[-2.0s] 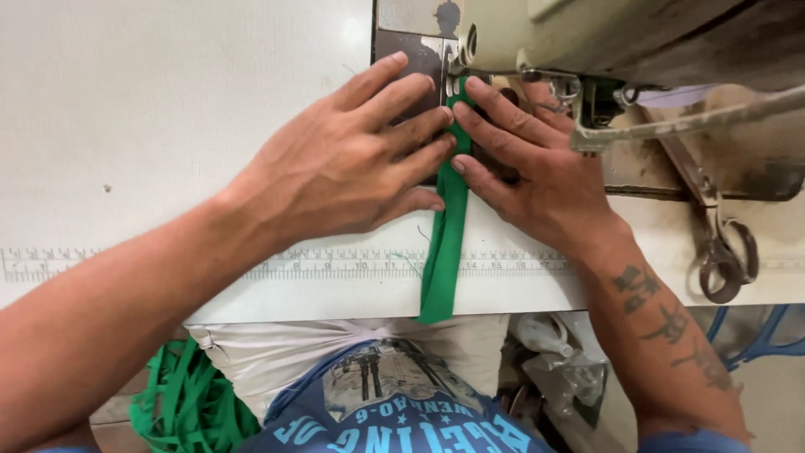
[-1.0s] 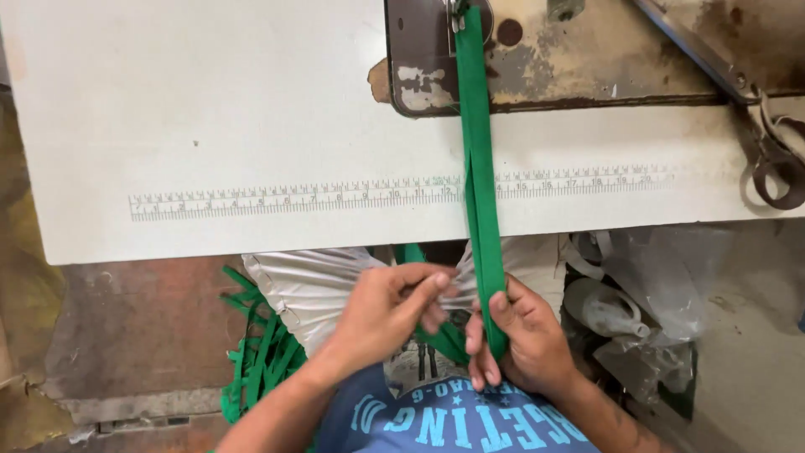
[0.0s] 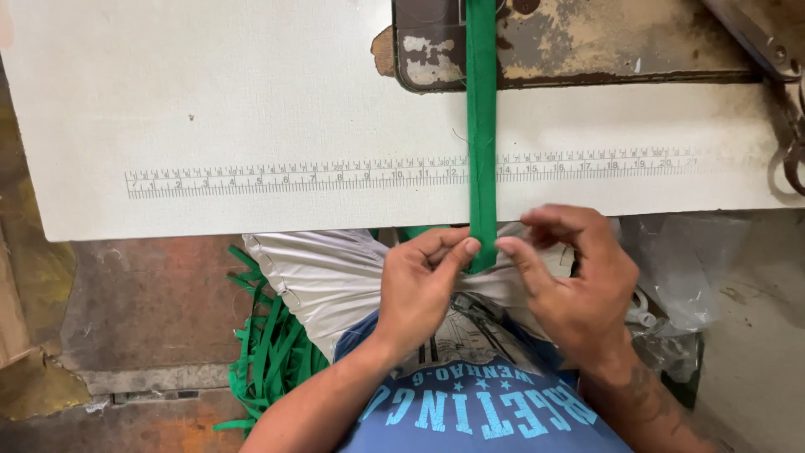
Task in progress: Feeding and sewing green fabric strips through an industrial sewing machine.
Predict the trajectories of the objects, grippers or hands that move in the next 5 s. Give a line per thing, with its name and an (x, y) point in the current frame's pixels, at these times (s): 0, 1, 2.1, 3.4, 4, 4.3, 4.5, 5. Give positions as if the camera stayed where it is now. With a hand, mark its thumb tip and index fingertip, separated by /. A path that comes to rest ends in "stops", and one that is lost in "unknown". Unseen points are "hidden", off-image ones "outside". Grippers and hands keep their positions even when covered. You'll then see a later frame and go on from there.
long green fabric strip: (482, 157) (482, 144) (486, 133) (483, 132) (482, 114) (485, 110) (484, 106) (475, 90)
left hand: (475, 244)/(478, 240) (471, 251)/(472, 248) (472, 202)/(481, 176) (478, 246)/(478, 189) (469, 152)/(483, 85) (473, 154)/(475, 74) (474, 115)/(470, 40) (465, 98)/(462, 15)
right hand: (503, 247)/(533, 221) (482, 220)/(506, 197) (504, 216)/(507, 215) (481, 159)/(469, 100) (470, 183)/(472, 121) (473, 179)/(473, 116) (472, 156)/(473, 84) (478, 130)/(478, 59)

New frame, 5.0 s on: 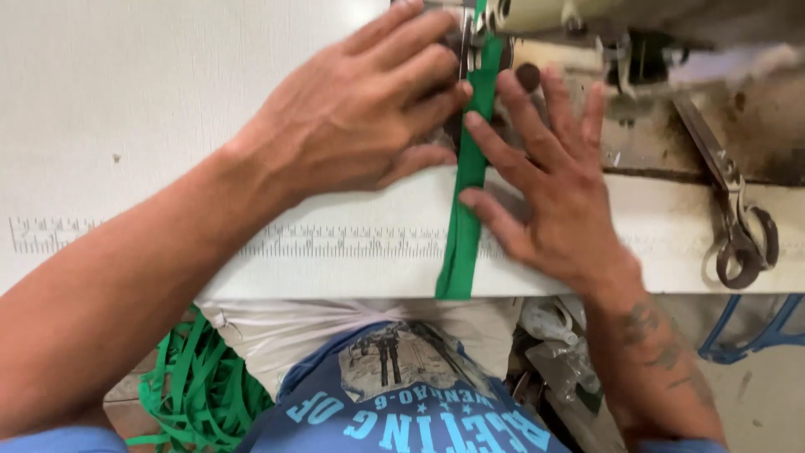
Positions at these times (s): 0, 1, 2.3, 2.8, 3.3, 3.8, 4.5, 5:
long green fabric strip: (470, 170) (468, 233) (472, 206) (477, 192) (473, 160) (468, 181) (463, 251) (465, 238)
left hand: (459, 176)/(465, 89) (441, 297)/(459, 260) (440, 318)/(453, 264) (454, 223)/(466, 167) (472, 117)/(465, 86) unknown
right hand: (466, 206)/(478, 140) (441, 346)/(425, 360) (461, 238)/(467, 177) (452, 249)/(471, 177) (466, 187)/(480, 106) (482, 321)/(493, 290) (462, 376)/(479, 339) (458, 389)/(461, 386)

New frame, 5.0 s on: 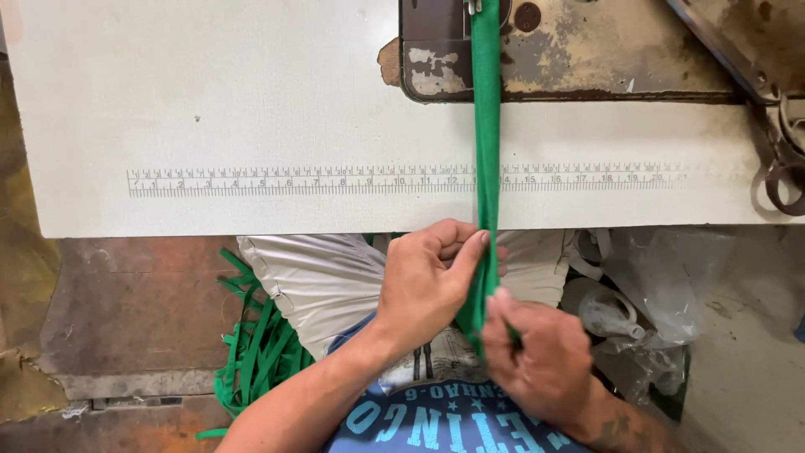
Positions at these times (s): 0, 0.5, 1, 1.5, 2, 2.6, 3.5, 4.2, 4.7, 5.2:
long green fabric strip: (488, 176) (488, 170) (486, 154) (486, 114) (491, 119) (483, 113) (479, 195) (482, 180) (483, 168) (482, 124)
left hand: (487, 235)/(491, 248) (476, 243)/(484, 245) (477, 246)/(479, 255) (467, 223)/(494, 159) (463, 203)/(491, 111) (467, 155)/(495, 61) (461, 257)/(474, 276) (477, 263)/(481, 272) (475, 262)/(476, 266) (475, 263)/(475, 281)
right hand: (489, 317)/(493, 316) (471, 296)/(483, 299) (476, 168)/(487, 94) (465, 210)/(477, 138) (478, 170)/(481, 94) (491, 154)/(496, 91) (481, 312)/(500, 314) (479, 325)/(481, 317) (470, 308)/(478, 310) (488, 206)/(477, 169)

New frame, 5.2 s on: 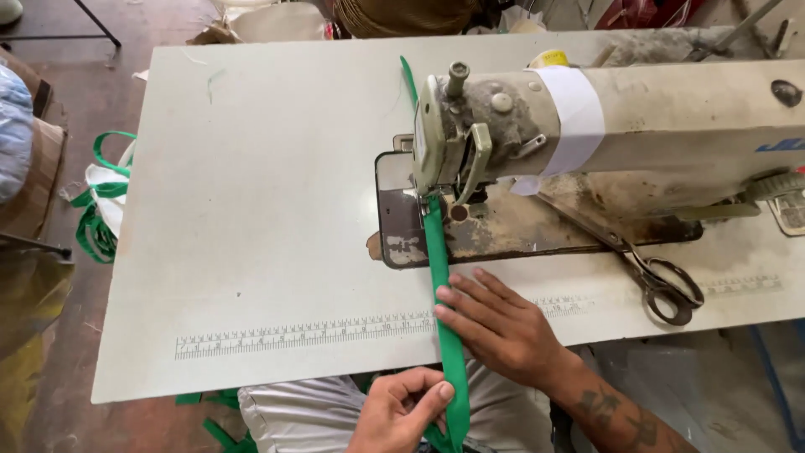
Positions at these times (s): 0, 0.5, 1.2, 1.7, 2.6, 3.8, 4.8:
long green fabric strip: (440, 277) (445, 295) (441, 281) (439, 249) (445, 320) (449, 319) (440, 279)
left hand: (451, 385)/(455, 402) (459, 387)/(462, 402) (431, 319)/(443, 270) (429, 291)/(437, 246) (414, 379)/(415, 357) (450, 393)/(455, 399) (433, 371)/(446, 320)
right hand: (450, 333)/(436, 308) (447, 348)/(434, 331) (449, 340)/(433, 325) (437, 298)/(429, 283) (450, 428)/(461, 418) outside (445, 356)/(436, 302)

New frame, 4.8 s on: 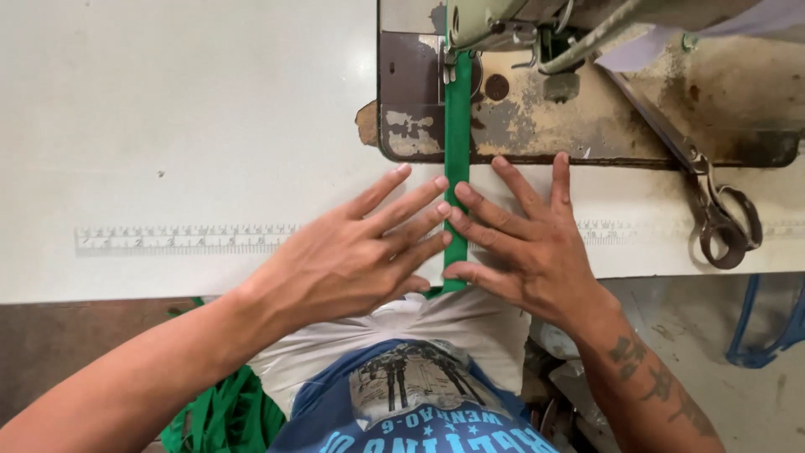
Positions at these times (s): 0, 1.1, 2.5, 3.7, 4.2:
long green fabric strip: (457, 174) (465, 138) (458, 227) (459, 218) (460, 226)
left hand: (430, 290)/(456, 230) (443, 194)/(457, 132) (447, 316)/(451, 318) (449, 316)/(457, 313) (456, 330)/(450, 347)
right hand: (445, 269)/(449, 207) (470, 218)/(479, 173) (447, 371)/(458, 387) (448, 360)/(461, 379) (499, 297)/(513, 272)

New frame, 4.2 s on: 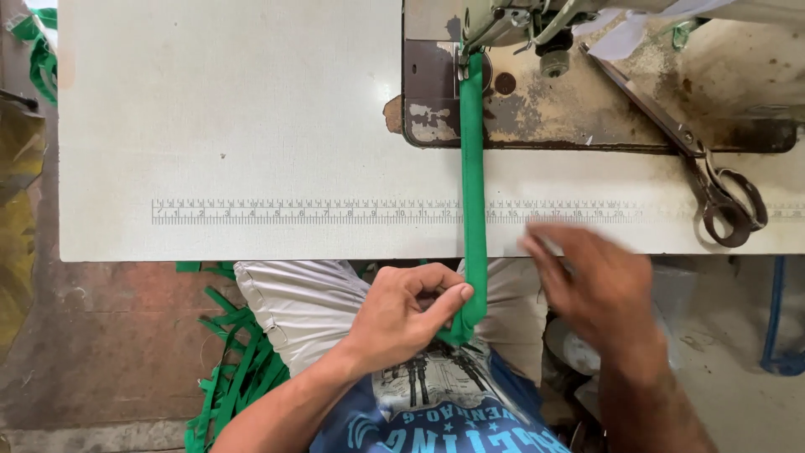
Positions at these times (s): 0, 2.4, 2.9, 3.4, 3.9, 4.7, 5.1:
long green fabric strip: (473, 195) (469, 98) (463, 83) (469, 164) (472, 216) (478, 199) (478, 190)
right hand: (510, 260)/(522, 236) (454, 167)/(448, 142) unknown

